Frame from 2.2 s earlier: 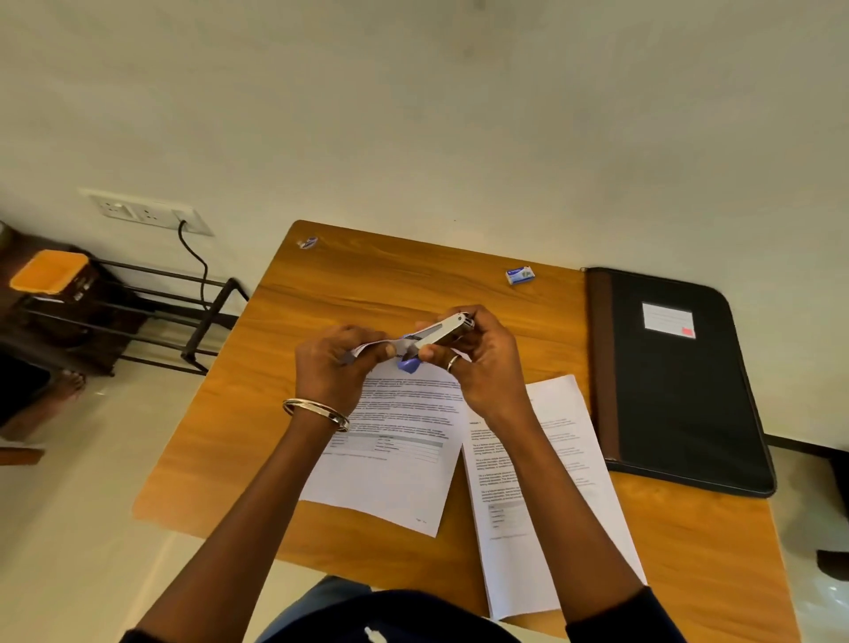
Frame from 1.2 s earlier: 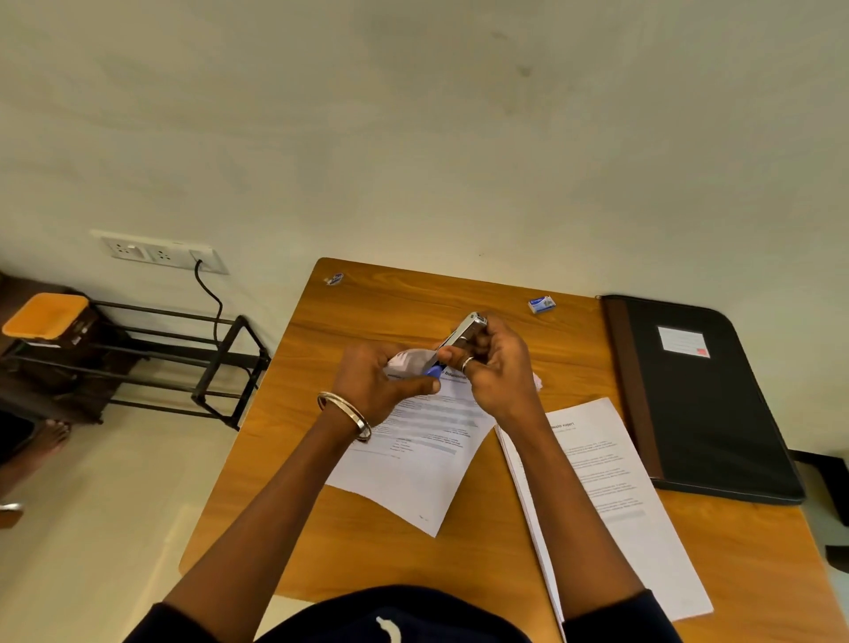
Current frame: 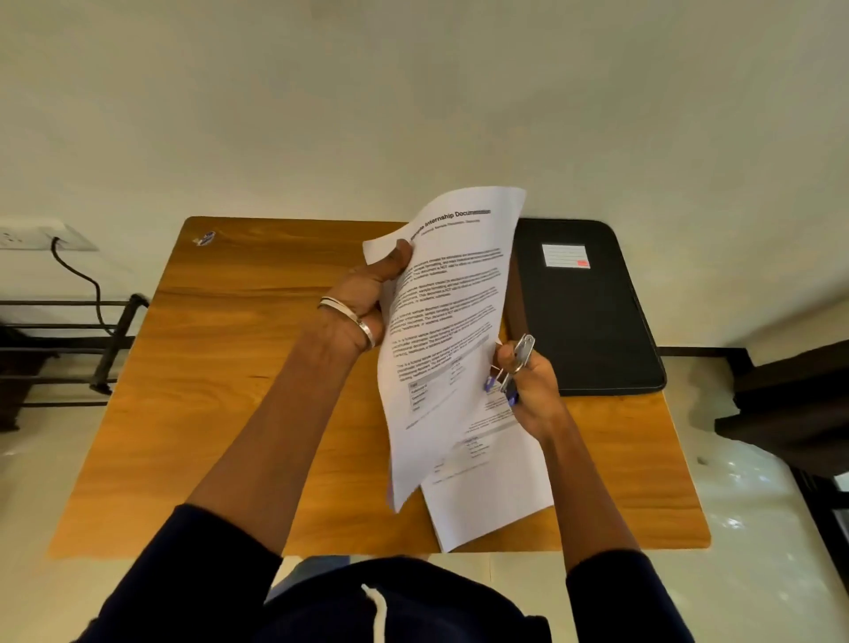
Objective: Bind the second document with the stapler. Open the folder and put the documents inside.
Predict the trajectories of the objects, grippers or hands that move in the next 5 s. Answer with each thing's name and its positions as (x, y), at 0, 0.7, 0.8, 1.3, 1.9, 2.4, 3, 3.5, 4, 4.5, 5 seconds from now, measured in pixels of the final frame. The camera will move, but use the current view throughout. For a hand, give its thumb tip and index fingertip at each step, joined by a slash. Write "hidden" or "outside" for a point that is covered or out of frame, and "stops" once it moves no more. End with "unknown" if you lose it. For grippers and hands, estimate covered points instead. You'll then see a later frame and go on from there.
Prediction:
silver and blue stapler: (513, 367) (552, 424) (541, 408) (531, 383) (440, 332) (311, 373) (252, 391) (264, 388) stops
printed white document: (442, 325) (466, 433) (465, 439) (453, 413) (377, 311) (266, 395) (255, 406) (220, 395) stops
stack of printed white papers: (488, 471) (454, 492) (448, 496) (425, 511) hidden hidden hidden hidden hidden hidden hidden
black and brown zip folder: (584, 305) (584, 305) (584, 305) (584, 305) (584, 305) (584, 305) (584, 305) (584, 305) (575, 310) (547, 335) (431, 386)
left hand: (412, 247)/(427, 258) (400, 385)/(380, 387) (404, 404)/(368, 400) (403, 380)/(403, 379) (279, 310)/(271, 291) (171, 355)/(175, 345) (193, 365)/(201, 349) (404, 361)/(416, 358) (543, 342)/(506, 321) (476, 371)/(469, 355) (367, 433)/(358, 413)
right hand: (495, 345)/(491, 354) (526, 423)/(546, 415) (523, 422)/(543, 413) (503, 388)/(518, 377) (409, 333)/(420, 333) (291, 384)/(298, 372) (243, 397)/(272, 375) (562, 385)/(558, 380) (623, 344)/(651, 346) (623, 365)/(609, 399) (509, 397)/(507, 429)

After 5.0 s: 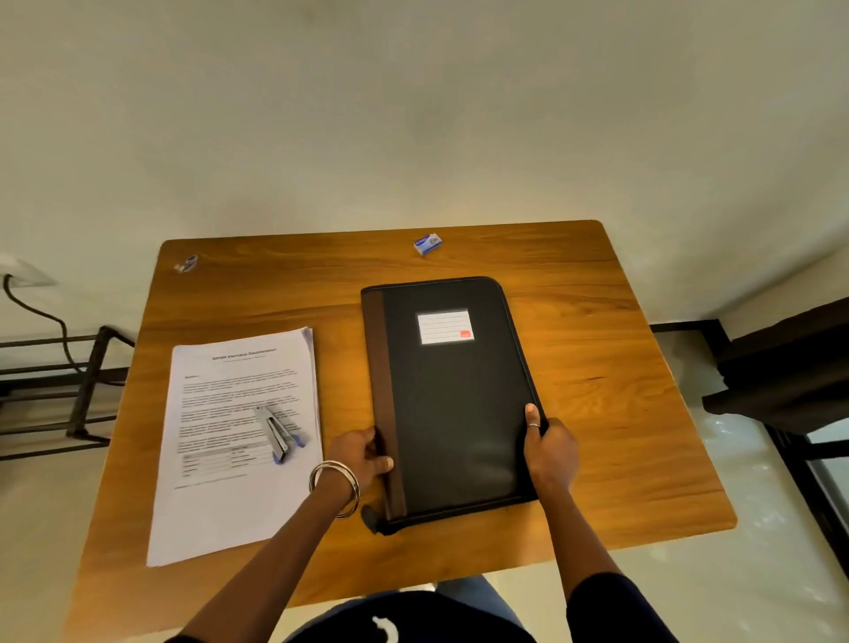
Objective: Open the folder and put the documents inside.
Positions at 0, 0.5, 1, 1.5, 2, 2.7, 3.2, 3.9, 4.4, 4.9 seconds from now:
black and brown zip folder: (451, 400) (443, 399) (443, 375) (440, 376) (440, 379) (439, 382) (438, 388) (436, 385) (438, 388) (435, 378)
left hand: (394, 459)/(379, 437) (345, 342)/(349, 335) (375, 298)/(368, 286) (370, 297)/(366, 289) (378, 300)/(379, 283) (430, 291)/(426, 273) (456, 285)/(457, 274) (473, 326)/(497, 304) (477, 325)/(502, 316) (505, 487)/(503, 401)
right hand: (533, 405)/(531, 436) (424, 319)/(428, 313) (373, 282)/(389, 286) (400, 270)/(406, 272) (434, 263)/(442, 271) (477, 270)/(476, 277) (489, 291)/(476, 284) (507, 336)/(502, 334) (535, 416)/(526, 405) (536, 428)/(531, 418)

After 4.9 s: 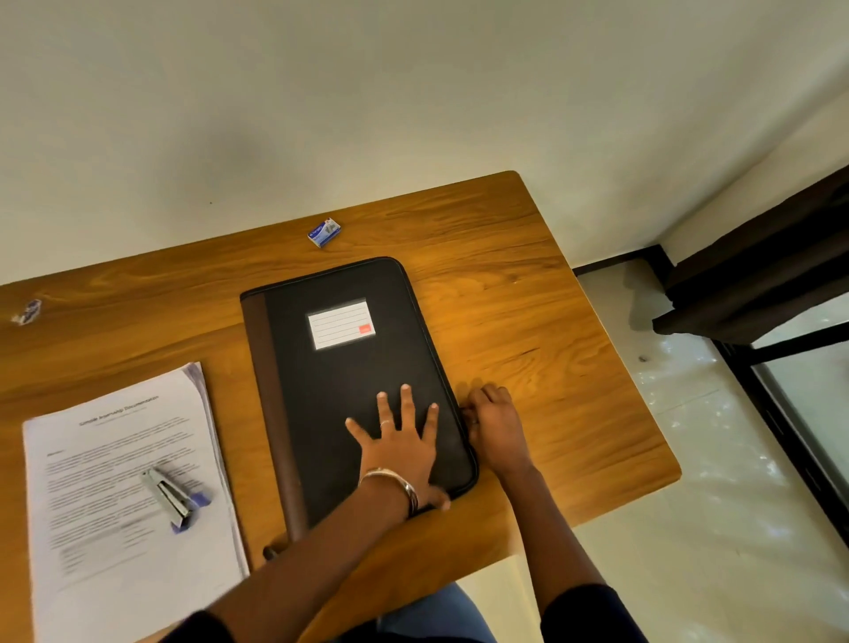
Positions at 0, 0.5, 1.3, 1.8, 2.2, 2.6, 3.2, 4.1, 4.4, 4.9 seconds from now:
silver and blue stapler: (172, 499) (172, 499) (172, 499) (172, 499) (172, 499) (172, 499) (172, 499) (172, 499) (176, 494) (191, 452)
printed white document: (133, 501) (133, 501) (133, 501) (133, 501) (133, 501) (133, 501) (133, 501) (133, 501) (169, 495) (138, 505)
black and brown zip folder: (356, 391) (357, 397) (360, 408) (370, 409) (376, 410) (418, 394) (527, 358) (431, 389) stops
left hand: (445, 500)/(432, 404) (435, 508)/(432, 437) (343, 549)/(308, 489) (310, 520)/(318, 485) (298, 487)/(296, 464) (354, 425)/(334, 416) (406, 382)/(425, 390) (45, 574)/(32, 567) (72, 526)/(58, 530) (43, 547)/(35, 527)
right hand: (474, 422)/(469, 411) (489, 451)/(483, 463) (424, 533)/(423, 543) (340, 585)/(341, 575) (411, 475)/(416, 467) (490, 395)/(518, 376) (620, 276)/(583, 307) (232, 483)/(250, 461) (159, 515)/(199, 465) (177, 470)/(211, 454)

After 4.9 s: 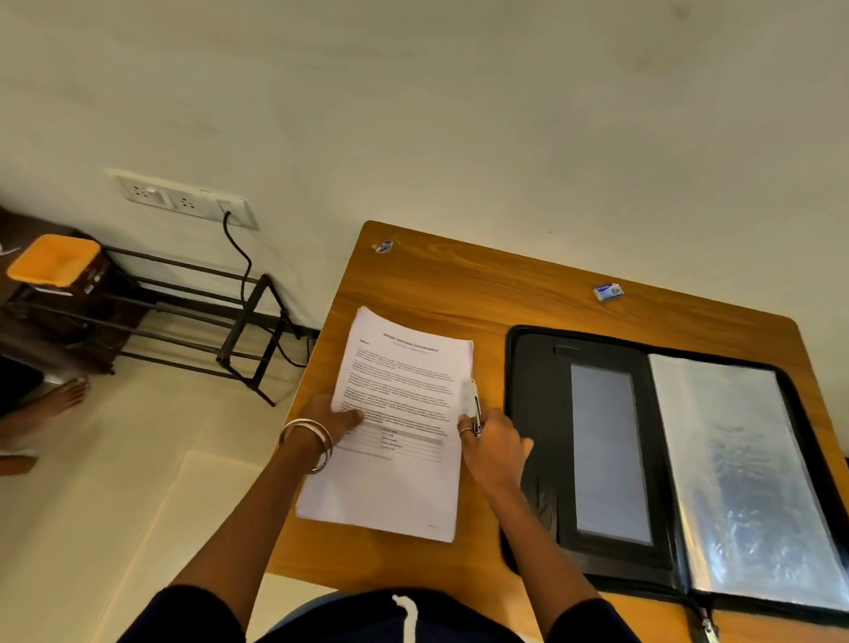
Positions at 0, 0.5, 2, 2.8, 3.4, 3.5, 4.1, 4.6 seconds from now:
silver and blue stapler: (472, 406) (448, 415) hidden hidden hidden hidden hidden hidden
printed white document: (394, 422) (337, 388) (467, 434) (451, 437) (448, 436) (450, 434) (512, 431) (500, 428)
left hand: (363, 414)/(352, 396) (298, 397)/(286, 372) (406, 451)/(410, 446) (428, 424)/(424, 417) (415, 426)/(413, 418) (417, 425)/(414, 417) (479, 421)/(467, 404) (477, 411)/(468, 392)
right hand: (463, 414)/(481, 415) (443, 393)/(456, 390) (535, 451)/(525, 432) (513, 457)/(506, 438) (556, 454)/(584, 432) (561, 458)/(576, 418) (598, 452)/(589, 421) (573, 429)/(572, 385)

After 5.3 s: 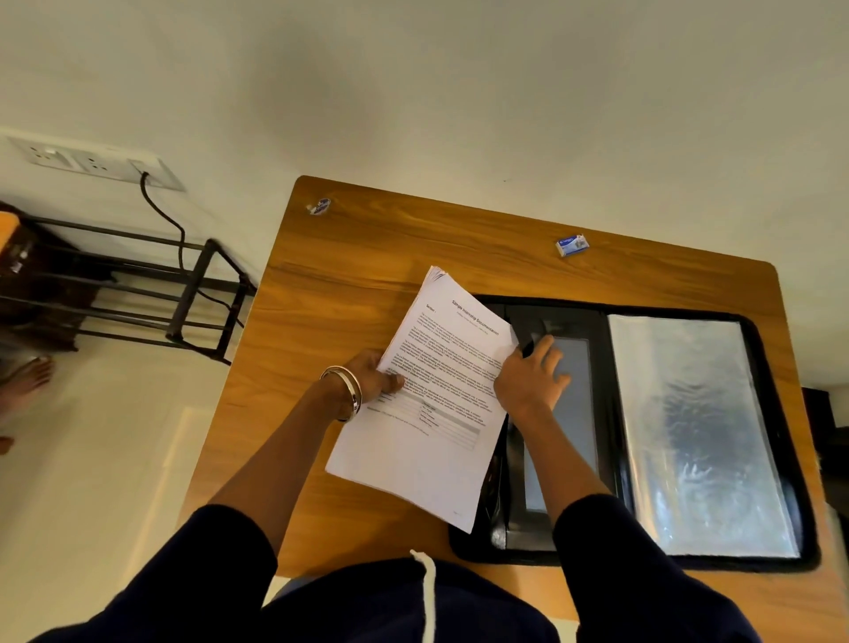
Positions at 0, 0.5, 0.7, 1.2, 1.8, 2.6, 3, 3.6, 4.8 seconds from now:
printed white document: (431, 398) (442, 391) (450, 393) (481, 416) (500, 386) (495, 409) (496, 408) (495, 389) (531, 412)
black and brown zip folder: (624, 431) (621, 432) (621, 431) (618, 432) (622, 434) (622, 434) (622, 434) (622, 434) (645, 442)
left hand: (406, 382)/(406, 369) (413, 375)/(409, 363) (420, 378)/(417, 364) (476, 416)/(473, 403) (502, 404)/(497, 400) (487, 387)/(482, 385) (486, 381)/(475, 376) (502, 427)/(471, 385) (524, 375)/(496, 412)
right hand: (509, 372)/(520, 351) (509, 388)/(524, 348) (500, 426)/(520, 369) (518, 433)/(527, 367) (512, 440)/(496, 387) (568, 365)/(583, 340) (568, 360)/(589, 333) (548, 407)/(579, 374) (614, 455)/(614, 422)

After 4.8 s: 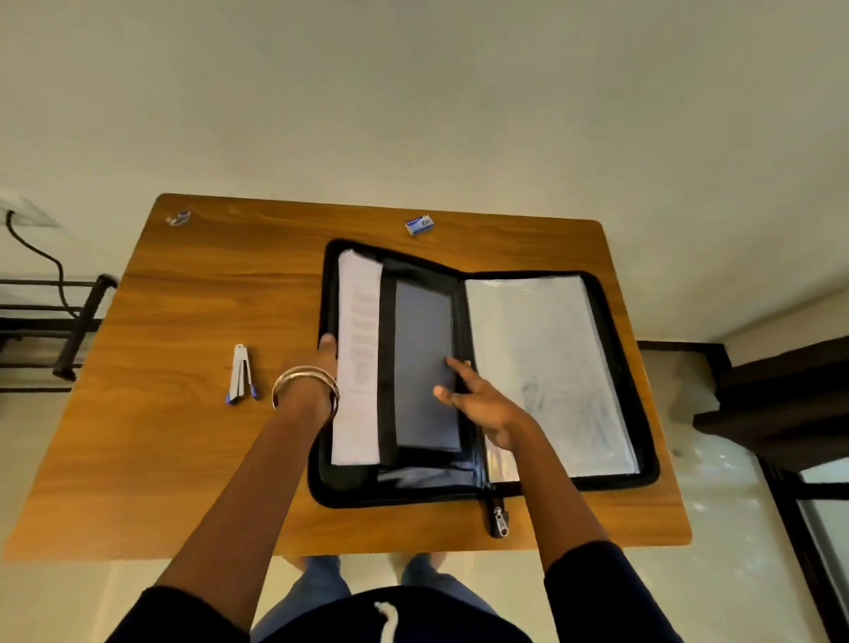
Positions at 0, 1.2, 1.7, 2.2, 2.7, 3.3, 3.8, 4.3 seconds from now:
black and brown zip folder: (475, 375) (559, 385) (561, 378) (559, 380) (557, 379) (550, 374) (537, 377) (526, 382)
left hand: (336, 322)/(329, 365) (464, 490)/(468, 473) (464, 487)/(460, 487) (458, 494)/(454, 488) (488, 495)/(469, 442) (489, 484)/(514, 437) (577, 482)/(618, 448) (595, 481)/(604, 462)
right hand: (443, 389)/(453, 365) (580, 473)/(583, 466) (465, 505)/(492, 494) (493, 509)/(496, 510) (525, 501)/(535, 510) (602, 514)/(606, 515) (614, 521)/(619, 513) (661, 477)/(659, 462)

